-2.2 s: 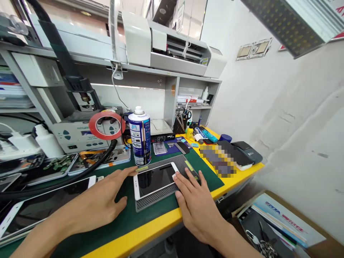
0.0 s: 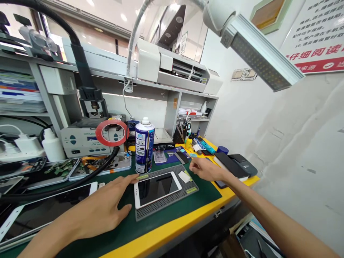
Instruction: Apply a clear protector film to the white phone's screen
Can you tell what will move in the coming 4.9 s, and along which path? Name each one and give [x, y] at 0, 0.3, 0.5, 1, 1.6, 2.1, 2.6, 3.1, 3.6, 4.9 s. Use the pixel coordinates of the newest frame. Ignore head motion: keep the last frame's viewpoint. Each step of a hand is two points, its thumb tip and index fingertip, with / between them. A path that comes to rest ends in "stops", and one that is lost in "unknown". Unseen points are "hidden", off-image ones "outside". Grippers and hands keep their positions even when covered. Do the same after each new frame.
clear protector film: [162, 135] [162, 135] [162, 135] [162, 135] [162, 135] [162, 135] [163, 139] [163, 138] hidden [154, 172]
left hand: [130, 200]/[137, 175] [129, 202]/[137, 177] [130, 199]/[137, 177] [132, 200]/[138, 176] [131, 202]/[137, 176] [128, 205]/[137, 177] [128, 203]/[140, 176] [129, 204]/[139, 176] [128, 203]/[139, 177] [140, 199]/[144, 168]
right hand: [191, 169]/[193, 172] [221, 202]/[221, 208] [234, 213]/[233, 219] [240, 220]/[238, 221] [207, 183]/[220, 194] [162, 133]/[164, 131] [156, 131]/[159, 131] [162, 134]/[165, 135] unknown

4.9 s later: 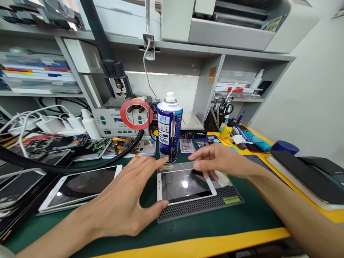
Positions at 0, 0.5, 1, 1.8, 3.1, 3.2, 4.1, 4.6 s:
clear protector film: [180, 170] [188, 178] [188, 180] [187, 182] [209, 189] [207, 188] [205, 187] [204, 186]
left hand: [162, 199]/[167, 160] [158, 197]/[160, 157] [160, 199]/[161, 162] [160, 200]/[163, 161] [178, 146]/[166, 128] [178, 143]/[165, 126] [172, 135]/[169, 130] [171, 138]/[168, 131]
right hand: [197, 169]/[190, 165] [218, 190]/[203, 163] [221, 192]/[207, 167] [216, 193]/[202, 165] [226, 193]/[209, 164] [225, 191]/[210, 163] [224, 189]/[210, 162] [223, 189]/[209, 162]

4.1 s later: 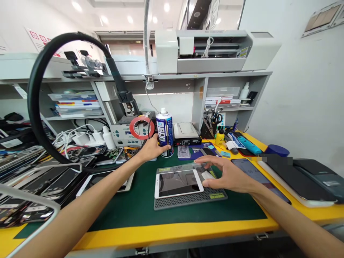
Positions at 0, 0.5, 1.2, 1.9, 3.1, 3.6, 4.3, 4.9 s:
left hand: [168, 143]/[167, 139] [168, 145]/[166, 140] [157, 197]/[161, 167] [156, 197]/[161, 169] [154, 197]/[161, 170] [154, 196]/[160, 168] [153, 195]/[159, 179] [154, 195]/[160, 178]
right hand: [204, 183]/[195, 163] [203, 183]/[195, 163] [201, 183]/[194, 164] [203, 186]/[194, 165] [202, 189]/[192, 168] [202, 189]/[192, 170] [202, 190]/[192, 171] [201, 190]/[192, 175]

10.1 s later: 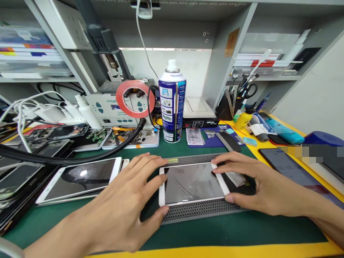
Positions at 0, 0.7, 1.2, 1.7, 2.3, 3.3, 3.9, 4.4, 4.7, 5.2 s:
left hand: [162, 202]/[169, 182] [166, 203]/[173, 183] [169, 203]/[176, 184] [178, 205]/[184, 185] [180, 203]/[189, 182] stops
right hand: [228, 198]/[213, 174] [227, 196]/[213, 174] [227, 197]/[213, 175] [230, 203]/[214, 176] [231, 202]/[215, 175] [232, 203]/[214, 173] [232, 202]/[213, 166] [233, 202]/[213, 167] [233, 202]/[213, 167] [232, 202]/[214, 172]

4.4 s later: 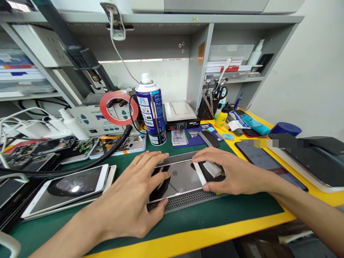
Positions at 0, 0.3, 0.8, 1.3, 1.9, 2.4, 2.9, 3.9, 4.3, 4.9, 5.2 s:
left hand: [162, 197]/[171, 178] [163, 196]/[172, 178] [163, 196]/[171, 178] [163, 197]/[171, 179] [163, 197]/[170, 179] [163, 197]/[171, 179] [163, 196]/[171, 178] [163, 197]/[172, 179] [165, 197]/[175, 178] [168, 197]/[176, 179] [174, 196]/[179, 180]
right hand: [206, 190]/[192, 163] [206, 190]/[191, 163] [205, 191]/[192, 167] [205, 191]/[193, 169] [205, 191]/[192, 169] [205, 190]/[195, 174] [205, 190]/[194, 173] stops

